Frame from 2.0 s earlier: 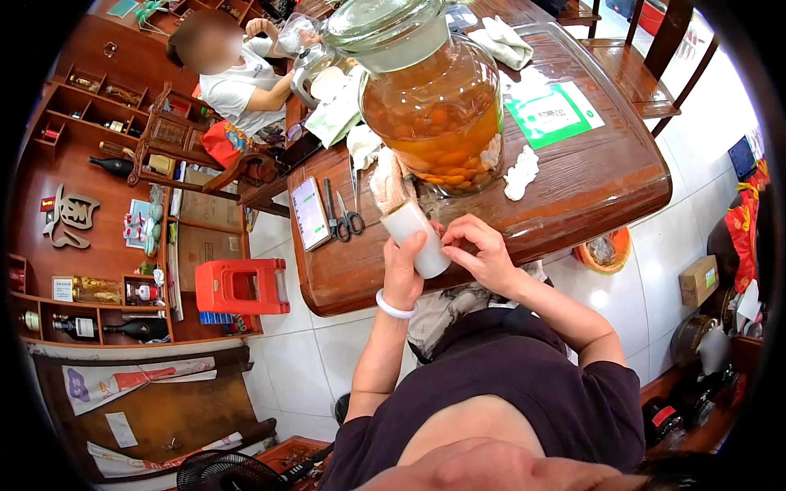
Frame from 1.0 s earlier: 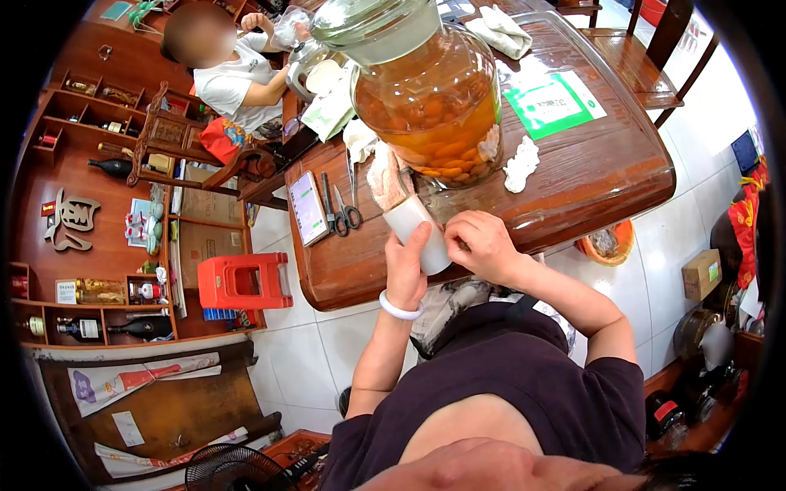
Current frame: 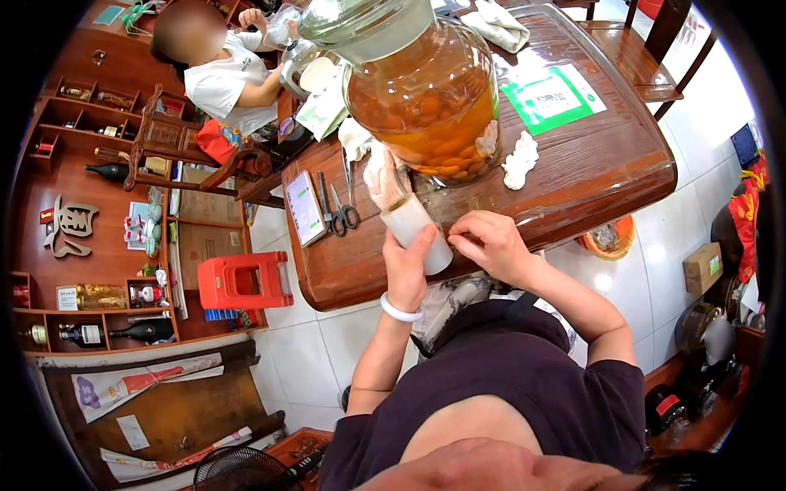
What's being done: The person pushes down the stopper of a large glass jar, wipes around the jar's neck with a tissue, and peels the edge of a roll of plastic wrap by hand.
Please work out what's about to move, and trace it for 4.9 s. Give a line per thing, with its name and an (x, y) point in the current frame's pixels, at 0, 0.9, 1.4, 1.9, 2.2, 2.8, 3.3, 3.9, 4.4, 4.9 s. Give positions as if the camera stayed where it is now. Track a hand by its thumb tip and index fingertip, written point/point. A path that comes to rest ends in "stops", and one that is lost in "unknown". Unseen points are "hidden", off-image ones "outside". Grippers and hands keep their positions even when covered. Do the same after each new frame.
left hand: (433, 229)/(420, 215) (442, 232)/(420, 213) (422, 226)/(433, 219) (432, 229)/(418, 213) (438, 231)/(420, 211) (410, 228)/(435, 219) (404, 223)/(434, 221) (419, 230)/(429, 215) (427, 236)/(433, 218) (430, 240)/(439, 218)
right hand: (458, 240)/(463, 235) (457, 230)/(457, 229) (462, 217)/(461, 217) (458, 234)/(458, 235) (458, 229)/(454, 230) (471, 226)/(468, 227) (464, 222)/(459, 223) (452, 229)/(448, 216) (458, 221)/(466, 213) (465, 213)/(468, 212)

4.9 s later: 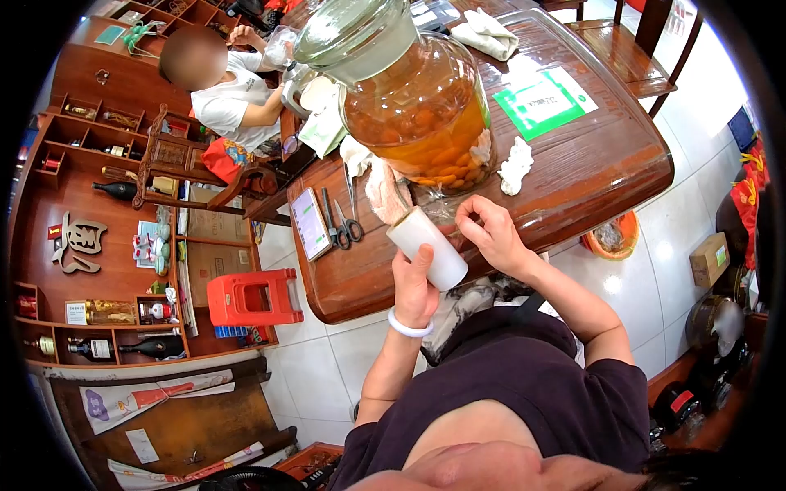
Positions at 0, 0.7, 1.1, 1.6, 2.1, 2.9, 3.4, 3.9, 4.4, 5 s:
roll of plastic wrap: (427, 248) (410, 242) (411, 239) (413, 240) (411, 241) (413, 242) (409, 242) (415, 254) stops
left hand: (427, 246)/(436, 226) (387, 231)/(422, 219) (390, 229)/(422, 211) (389, 229)/(422, 211) (392, 231)/(426, 217) (394, 231)/(424, 215) (393, 234)/(419, 214) (410, 260)/(428, 216) (409, 264)/(427, 214) (411, 260)/(420, 218)
right hand: (462, 220)/(464, 219) (467, 216)/(461, 213) (452, 240)/(443, 236) (458, 235)/(455, 234) (463, 227)/(453, 230) (456, 239)/(452, 242) (466, 229)/(461, 233) (446, 206)/(431, 226) (442, 206)/(434, 215) (440, 187)/(434, 198)

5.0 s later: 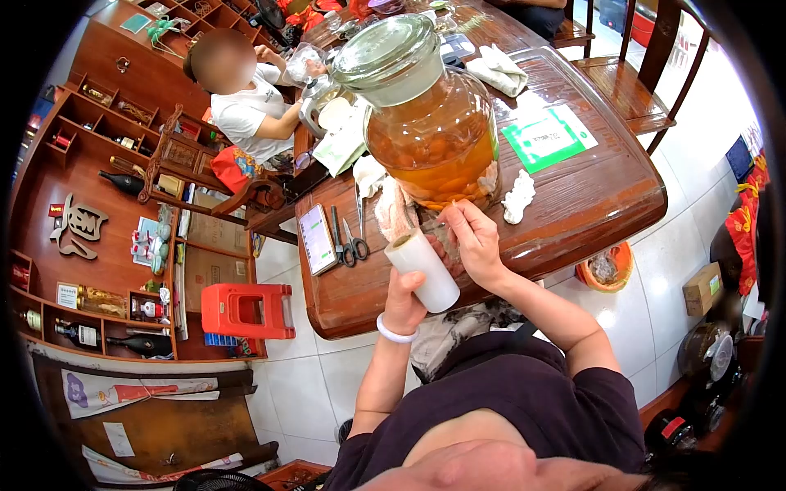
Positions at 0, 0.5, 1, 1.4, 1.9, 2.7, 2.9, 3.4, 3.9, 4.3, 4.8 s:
roll of plastic wrap: (422, 270) (428, 270) (425, 276) (428, 273) (459, 266) (473, 257) (473, 258) (473, 263) (452, 258) (456, 262) (451, 265)
crumpled white tissue: (518, 196) (518, 196) (518, 196) (518, 196) (518, 196) (519, 202) (514, 200) (513, 243) (542, 234) (500, 243) (519, 172)
left hand: (421, 275)/(430, 238) (426, 274)/(439, 240) (429, 279)/(441, 250) (434, 273)/(442, 252) (460, 256)/(482, 241) (482, 252)/(488, 233) (483, 254)/(490, 235) (483, 263)/(492, 242) (458, 255)/(469, 234) (461, 262)/(473, 239) (451, 265)/(470, 235)
right hand: (451, 211)/(444, 221) (464, 202)/(458, 215) (443, 228)/(442, 237) (444, 242)/(443, 245) (517, 211)/(519, 205) (519, 191)/(515, 180) (511, 200)/(503, 185) (499, 241)/(490, 224) (530, 234)/(525, 226) (488, 249)/(480, 238) (515, 196)/(512, 181)

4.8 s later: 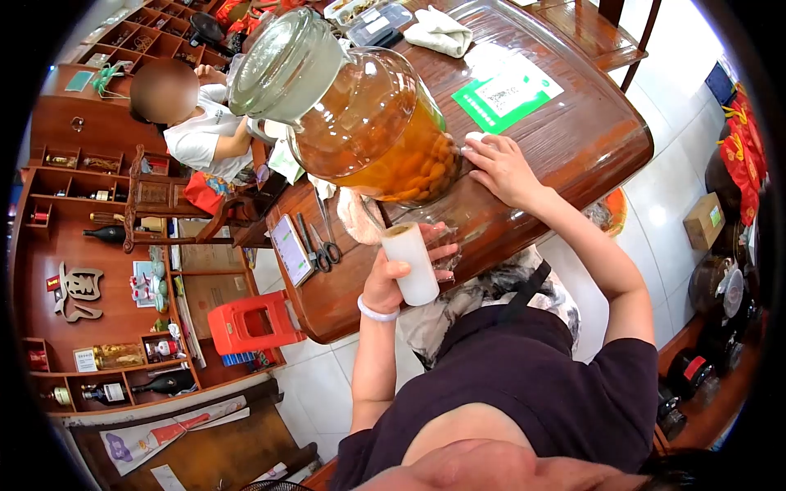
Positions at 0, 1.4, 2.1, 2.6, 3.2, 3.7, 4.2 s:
right hand: (475, 168)/(470, 153) (443, 215)/(435, 233) (439, 226)/(442, 235) (447, 210)/(448, 215) (460, 225)/(458, 218) (469, 203)/(468, 210) (459, 216)/(451, 218)

